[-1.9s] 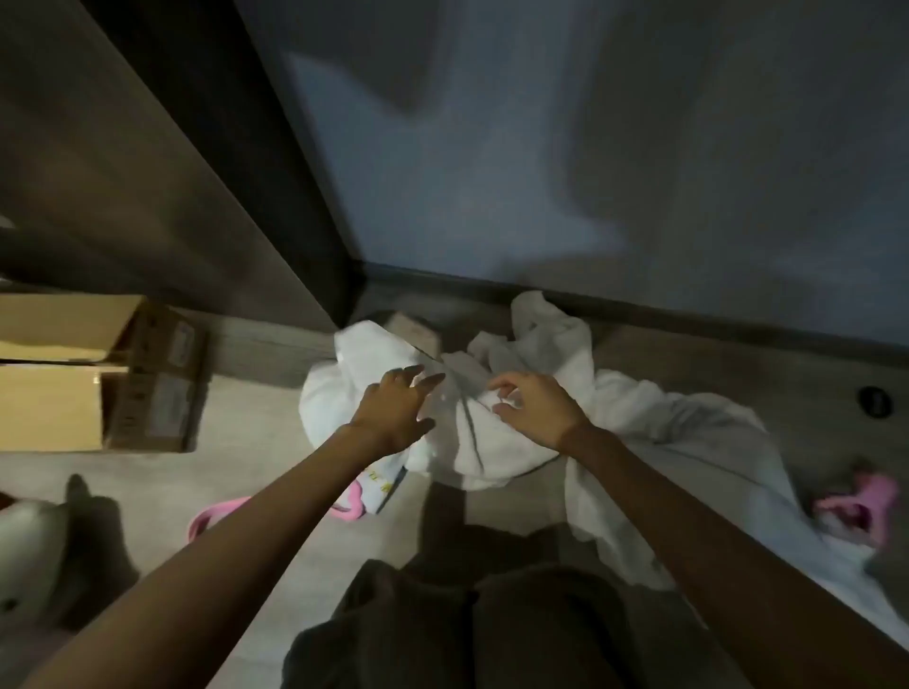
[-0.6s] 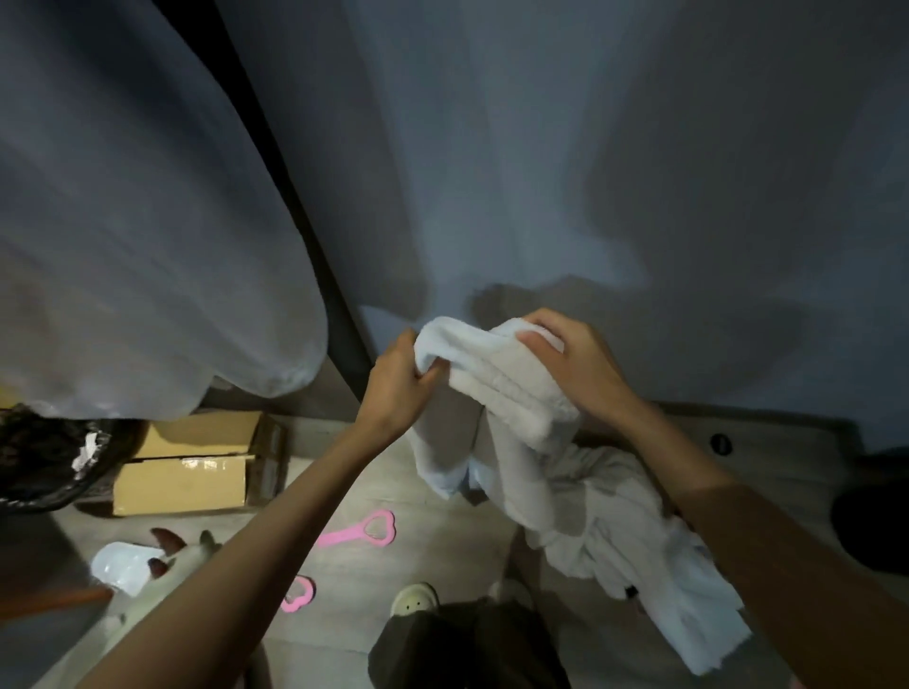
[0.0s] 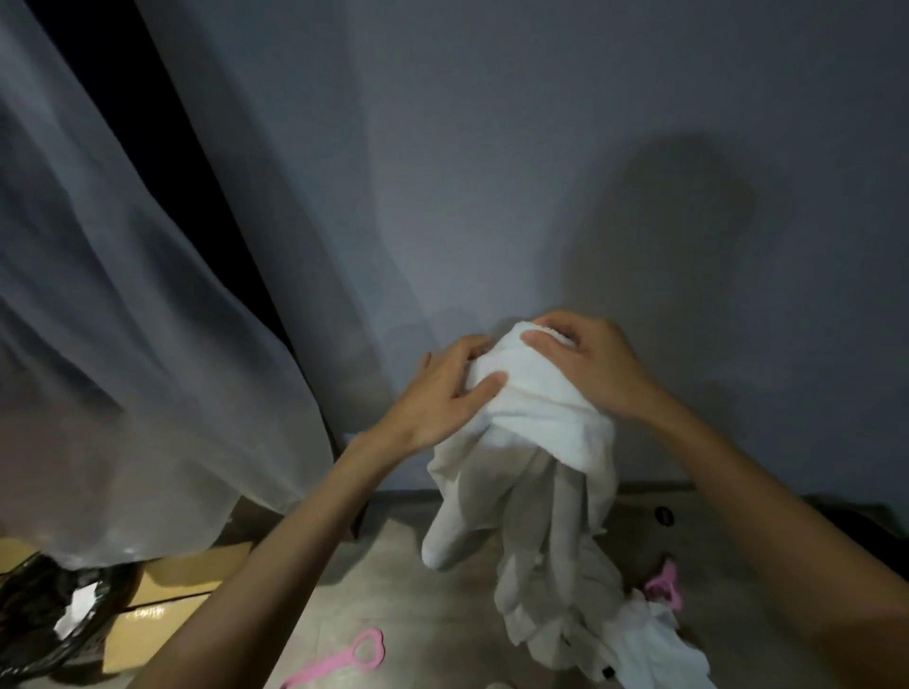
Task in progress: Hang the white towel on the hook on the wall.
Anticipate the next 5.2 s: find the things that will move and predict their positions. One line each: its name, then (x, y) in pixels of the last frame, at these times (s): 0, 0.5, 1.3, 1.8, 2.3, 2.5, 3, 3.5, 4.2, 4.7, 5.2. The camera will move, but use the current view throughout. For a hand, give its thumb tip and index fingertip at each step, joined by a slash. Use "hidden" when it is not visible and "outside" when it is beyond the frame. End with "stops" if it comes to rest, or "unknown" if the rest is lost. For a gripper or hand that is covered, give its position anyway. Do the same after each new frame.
white bath towel: (528, 455) (503, 486) (485, 429) (584, 344) (637, 163) (590, 105) outside outside outside outside outside
left hand: (503, 369)/(495, 344) (533, 310)/(534, 305) (471, 200)/(481, 217) (594, 68)/(562, 102) outside outside outside outside unknown
right hand: (528, 335)/(526, 338) (558, 361)/(542, 375) (513, 191)/(535, 225) outside outside outside outside unknown

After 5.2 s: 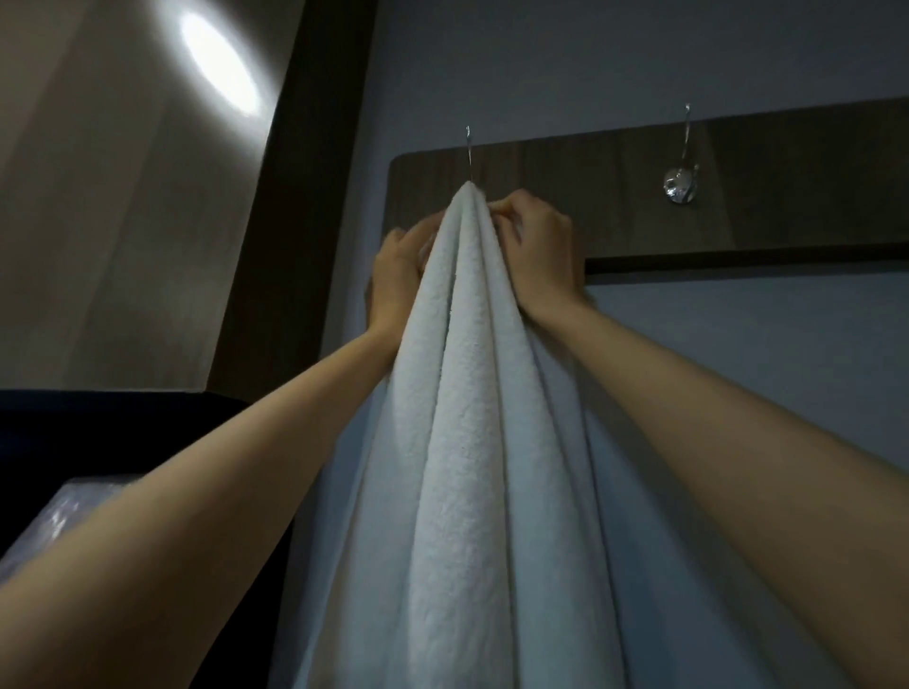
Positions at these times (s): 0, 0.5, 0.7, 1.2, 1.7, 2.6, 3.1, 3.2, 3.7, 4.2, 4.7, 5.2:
white bath towel: (469, 476) (447, 615) outside hidden hidden hidden hidden hidden hidden hidden hidden hidden
left hand: (461, 249)/(457, 234) (458, 316)/(435, 265) (451, 437)/(442, 374) outside/(472, 516) unknown
right hand: (495, 210)/(489, 222) (494, 309)/(494, 271) (488, 408)/(483, 358) outside/(588, 596) unknown

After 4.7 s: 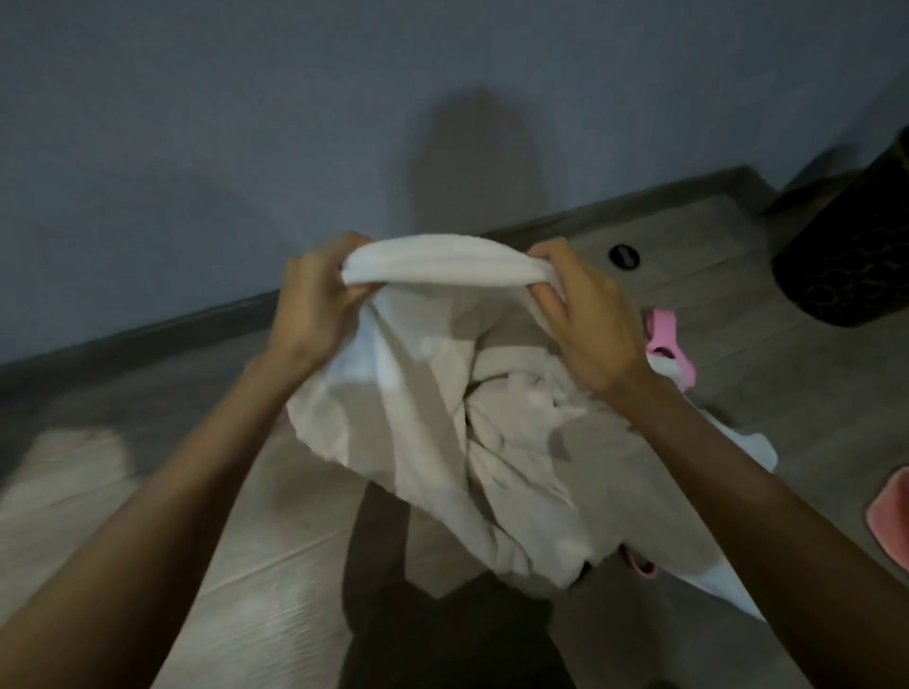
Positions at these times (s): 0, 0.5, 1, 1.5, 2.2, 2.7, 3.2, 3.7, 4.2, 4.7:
white bath towel: (490, 412) (496, 430) (499, 407) hidden hidden hidden hidden hidden hidden hidden
left hand: (392, 270)/(382, 262) (432, 349)/(425, 334) (353, 271)/(376, 232) unknown
right hand: (534, 279)/(527, 263) (505, 306)/(513, 268) (528, 249)/(545, 236) unknown

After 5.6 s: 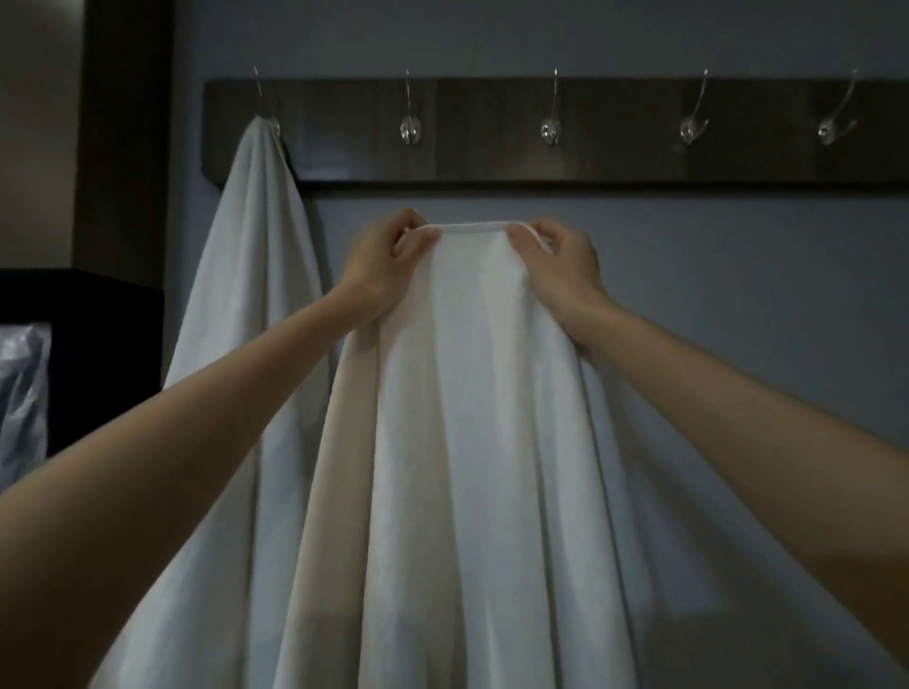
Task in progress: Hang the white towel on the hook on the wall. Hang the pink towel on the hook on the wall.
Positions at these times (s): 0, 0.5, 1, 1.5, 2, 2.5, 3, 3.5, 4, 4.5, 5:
white bath towel: (462, 469) (417, 325) (424, 303) (427, 339) (414, 390) (420, 446) (414, 499) (414, 499) (414, 499) hidden hidden
left hand: (432, 227)/(429, 242) (377, 120)/(377, 130) (382, 111)/(377, 114) (381, 158)/(384, 159) (402, 259)/(379, 226) (414, 364)/(380, 322) (494, 505)/(470, 430) outside unknown
right hand: (514, 225)/(512, 242) (441, 126)/(444, 142) (446, 112)/(450, 117) (439, 164)/(434, 168) (422, 260)/(427, 229) (445, 358)/(444, 318) (595, 521)/(568, 451) outside unknown

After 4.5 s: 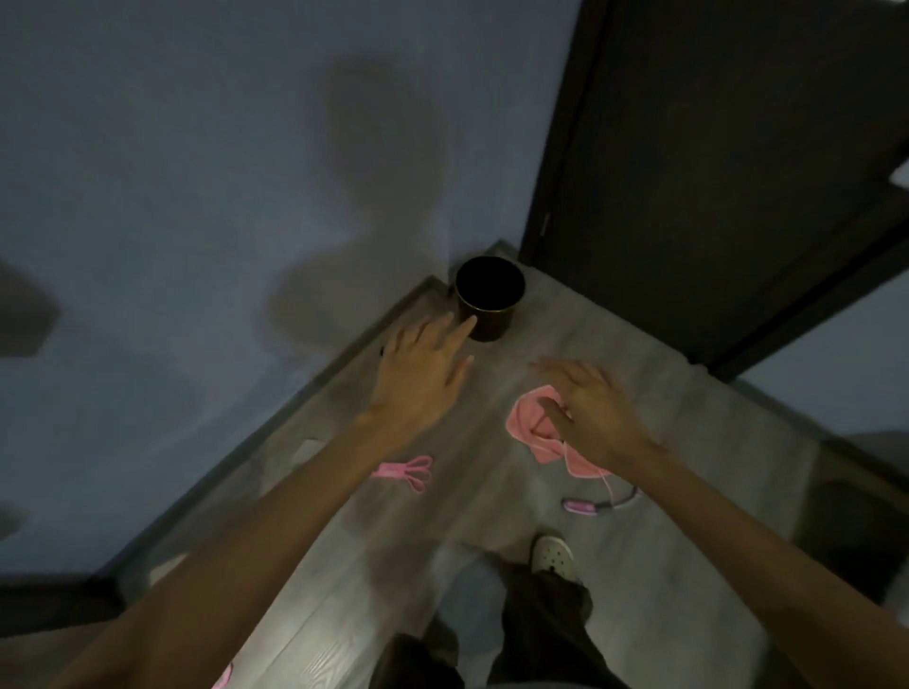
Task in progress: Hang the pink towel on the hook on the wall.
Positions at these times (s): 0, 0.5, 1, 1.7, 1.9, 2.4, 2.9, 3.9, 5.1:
pink hand towel: (547, 430) (547, 430) (547, 430) (559, 427) (560, 424) (582, 370) (630, 265) (695, 245) outside
left hand: (472, 356)/(470, 319) (589, 351)/(572, 338) (557, 406)/(555, 393) (534, 412)/(534, 403) (530, 406)/(532, 401) (538, 363)/(535, 363) (585, 292)/(563, 259) (575, 180)/(568, 191) unknown
right hand: (544, 399)/(532, 360) (663, 399)/(653, 381) (598, 422)/(598, 411) (571, 425)/(573, 418) (581, 423)/(581, 419) (620, 363)/(614, 361) (635, 233)/(622, 231) (709, 152)/(685, 154) outside

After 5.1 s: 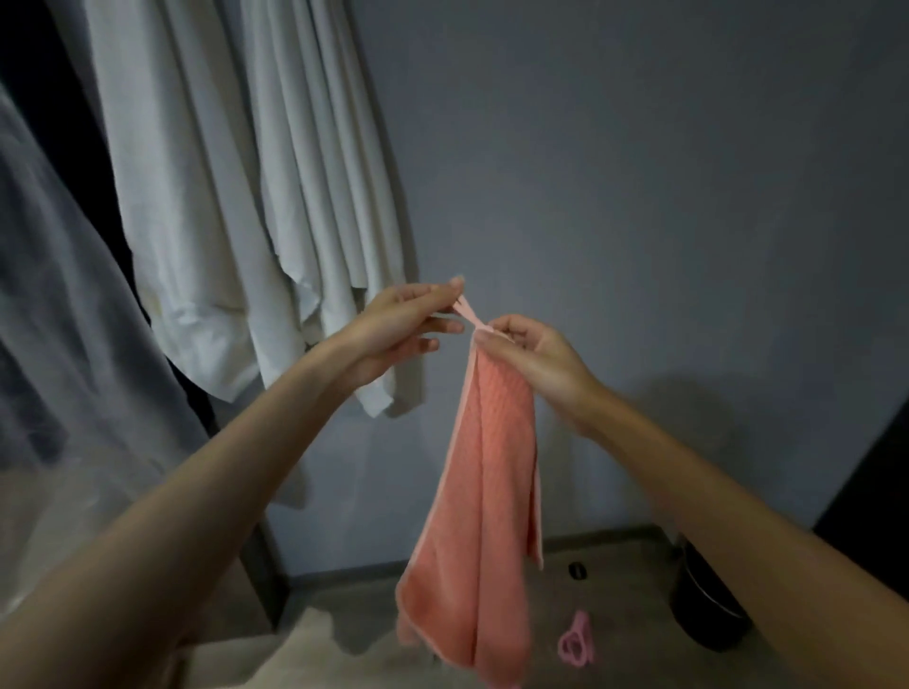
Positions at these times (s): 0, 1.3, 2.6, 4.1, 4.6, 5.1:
pink hand towel: (480, 511) (449, 110) (455, 47) (434, 57) stops
left hand: (466, 280)/(467, 308) outside outside (422, 118)/(400, 104) (424, 139)/(406, 99) (403, 281)/(398, 242)
right hand: (477, 334)/(478, 340) outside outside (459, 106)/(456, 70) (475, 145)/(469, 111) (463, 289)/(449, 257)

